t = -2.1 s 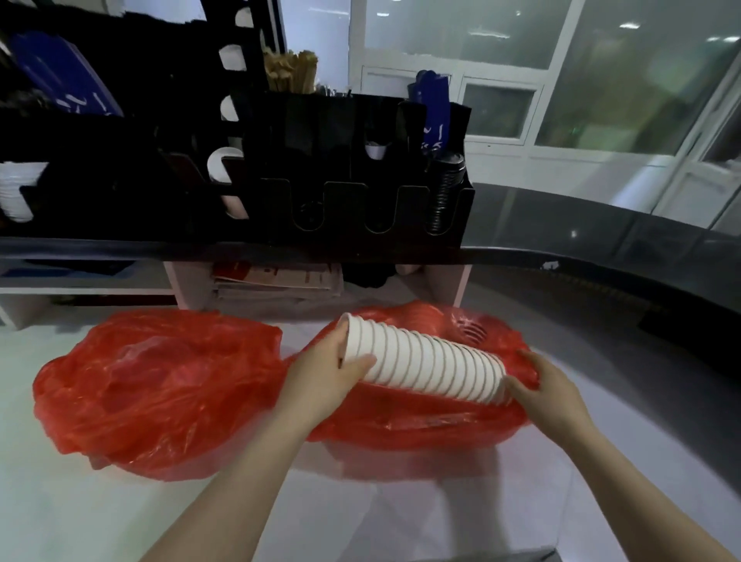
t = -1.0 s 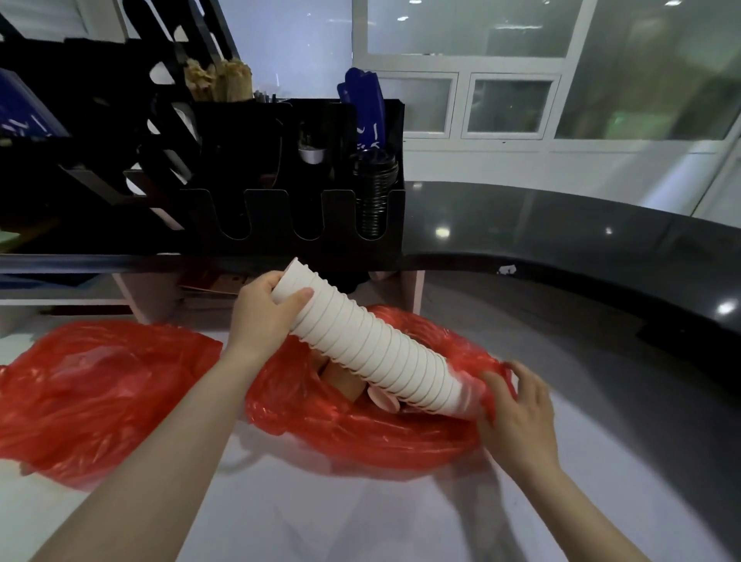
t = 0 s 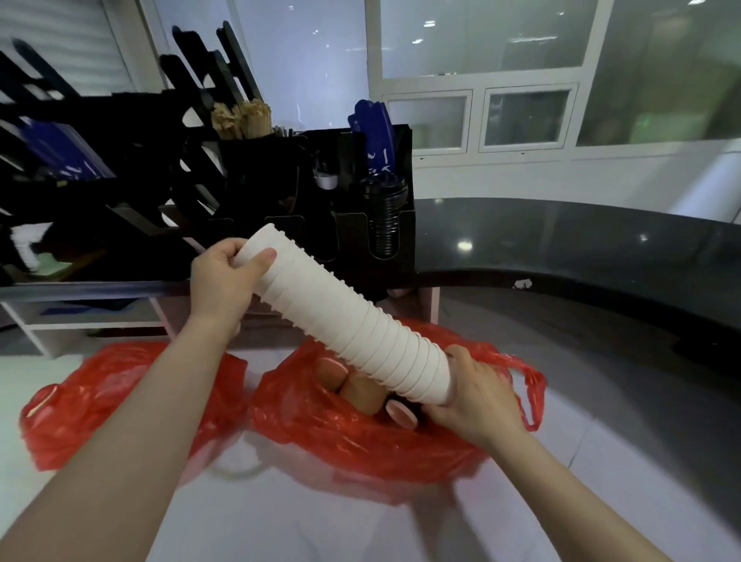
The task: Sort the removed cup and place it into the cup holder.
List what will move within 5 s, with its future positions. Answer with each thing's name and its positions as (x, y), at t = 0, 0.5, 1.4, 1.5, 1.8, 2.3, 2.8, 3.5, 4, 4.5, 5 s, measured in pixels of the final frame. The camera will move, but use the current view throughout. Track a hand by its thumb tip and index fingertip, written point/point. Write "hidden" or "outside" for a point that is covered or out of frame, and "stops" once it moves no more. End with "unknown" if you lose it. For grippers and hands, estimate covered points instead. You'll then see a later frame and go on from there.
tall stack of white paper cups: (350, 322) (240, 213) (259, 126) (267, 116) (271, 78) outside outside (134, 53) (152, 59) (156, 114) (156, 114)
left hand: (270, 248)/(266, 252) (37, 126)/(37, 129) (10, 109)/(12, 107) (20, 102)/(28, 95) (69, 101)/(77, 86) (111, 102)/(129, 112) (147, 122)/(180, 157) (124, 123)/(135, 118) (87, 114)/(80, 77) (143, 224)/(141, 179) (312, 349)/(337, 347)
right hand: (425, 404)/(442, 362) (327, 294)/(372, 226) (272, 73)/(326, 93) (273, 57)/(318, 80) (223, 15)/(285, 32) outside outside (70, 59)/(109, 6) (102, 90)/(138, 45) (183, 235)/(204, 188) (418, 378)/(407, 366)

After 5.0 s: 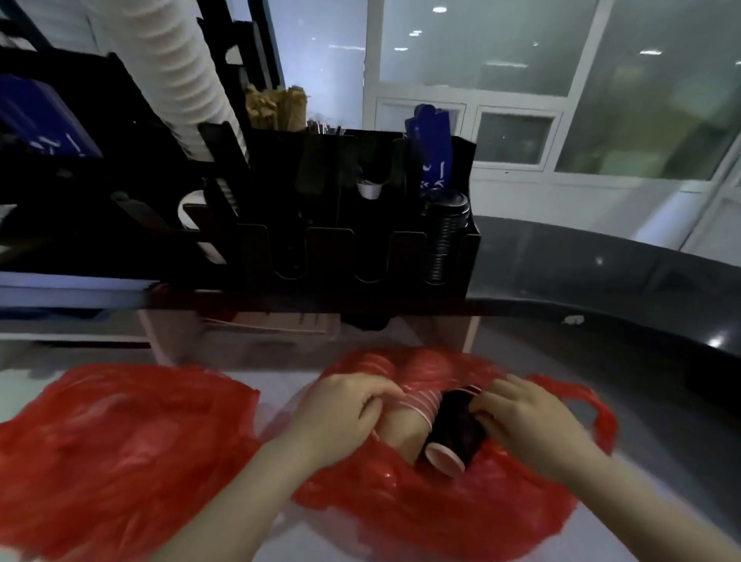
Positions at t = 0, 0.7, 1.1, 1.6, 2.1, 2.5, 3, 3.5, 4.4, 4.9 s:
stack of smooth tan paper cups: (410, 417) (408, 427) (405, 418) (384, 419) (299, 386) (72, 389) outside outside outside outside
red plastic bag: (446, 469) (438, 465) (435, 469) (439, 468) (404, 460) stops
left hand: (377, 397)/(404, 394) (415, 473)/(366, 434) (378, 455)/(361, 391) (368, 424)/(341, 386) (209, 382)/(197, 369) outside outside outside outside outside
right hand: (487, 429)/(477, 415) (464, 424)/(452, 417) (477, 435)/(447, 409) (422, 452)/(417, 391) (382, 406)/(393, 351) (211, 390)/(225, 344) outside outside outside outside

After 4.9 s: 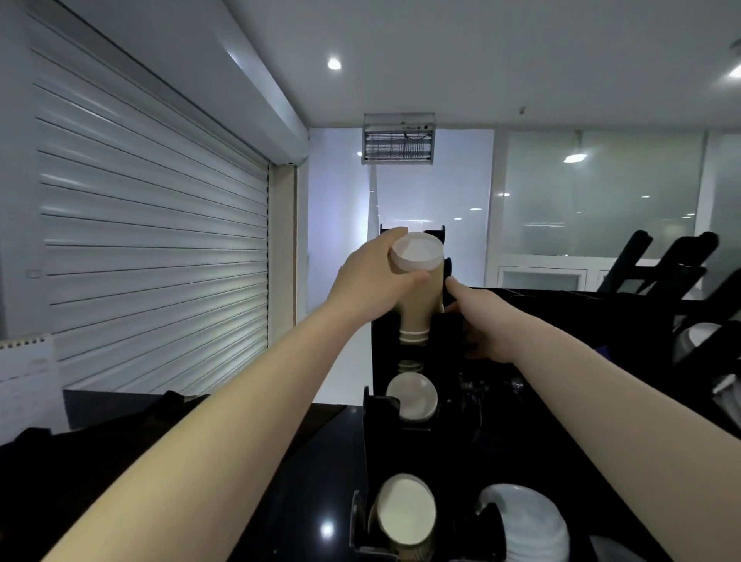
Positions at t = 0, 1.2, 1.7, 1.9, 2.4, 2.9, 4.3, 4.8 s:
left hand: (426, 273)/(406, 226) outside unknown
right hand: (444, 279)/(437, 315) outside unknown

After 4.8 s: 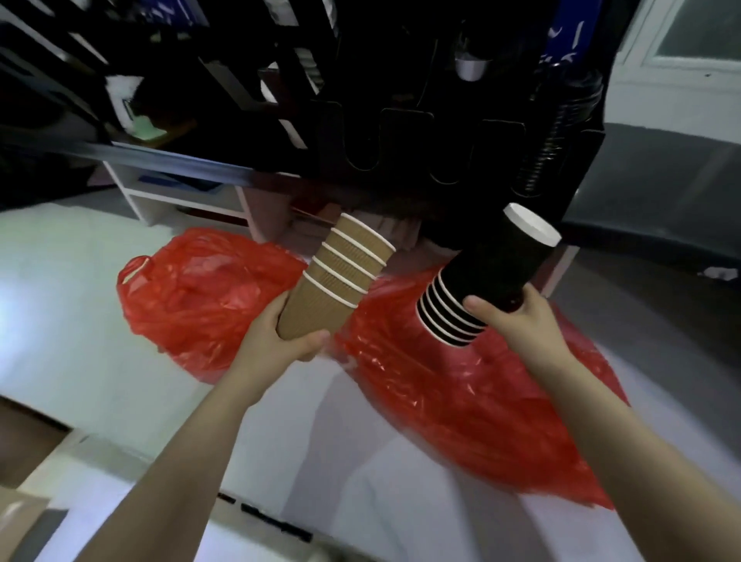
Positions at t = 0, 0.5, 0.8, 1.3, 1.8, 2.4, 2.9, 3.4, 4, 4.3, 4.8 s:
stack of ribbed brown paper cups: (335, 279) (56, 284) outside outside outside (77, 44) (105, 69) stops
stack of black paper cups: (486, 276) (177, 260) outside outside outside outside outside outside outside outside outside
left hand: (328, 337)/(315, 293) (9, 354)/outside outside outside outside outside (3, 40)/outside (6, 47)/outside outside outside outside
right hand: (470, 300)/(484, 272) (144, 291)/(208, 234) outside/(6, 217) outside outside outside outside outside outside outside outside

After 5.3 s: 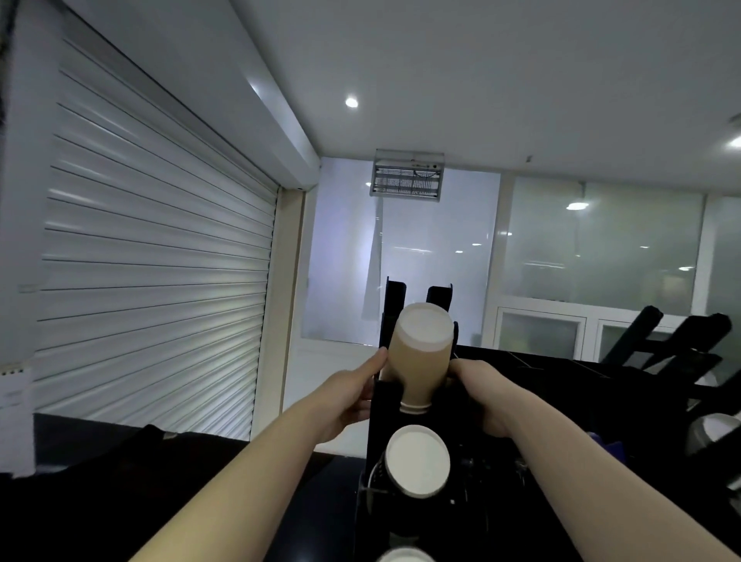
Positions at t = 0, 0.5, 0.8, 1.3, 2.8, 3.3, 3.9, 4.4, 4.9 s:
stack of smooth tan paper cups: (419, 353) (424, 358) (424, 357) (406, 354) (428, 307) (444, 276) (461, 268) (462, 271) (442, 274)
left hand: (391, 350)/(388, 386) (395, 339)/(391, 383) (395, 339)/(388, 385) (385, 334)/(386, 393) (380, 372)/(405, 358) (401, 327)/(397, 299) (397, 329)/(402, 279) (411, 317)/(415, 295) (442, 342)/(389, 287)
right hand: (445, 378)/(437, 382) (433, 364)/(427, 378) (434, 360)/(423, 369) (433, 350)/(418, 359) (405, 386)/(427, 329) (417, 341)/(447, 278) (439, 290)/(481, 248) (449, 281)/(515, 219) (428, 282)/(479, 232)

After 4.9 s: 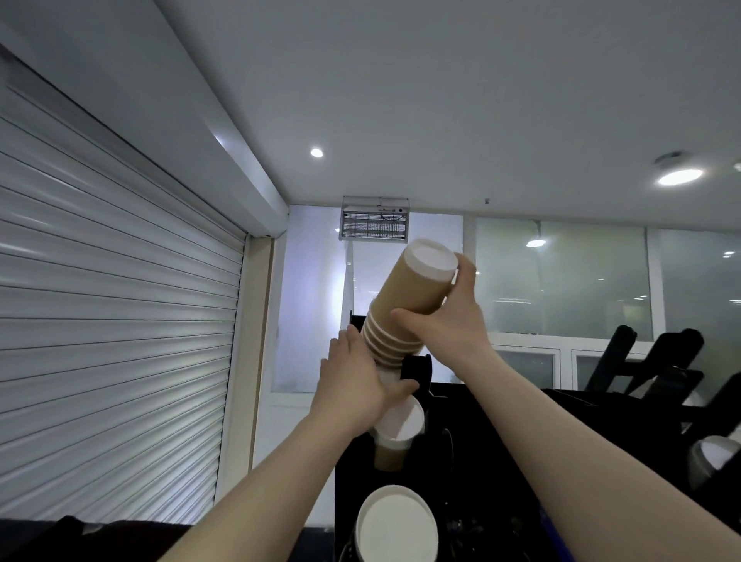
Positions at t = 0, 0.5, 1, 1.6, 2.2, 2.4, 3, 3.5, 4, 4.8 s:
stack of smooth tan paper cups: (408, 301) (390, 322) (385, 349) stops
left hand: (414, 378)/(352, 320) (415, 376)/(347, 319) (418, 379)/(355, 321) (373, 378)/(355, 334) (333, 400)/(328, 350) (337, 408)/(334, 353) (386, 533)/(392, 386) unknown
right hand: (393, 311)/(443, 253) (379, 343)/(408, 283) (407, 349)/(383, 345) (389, 401)/(384, 359) (383, 442)/(382, 384) (373, 455)/(378, 359) outside/(505, 447) outside outside outside

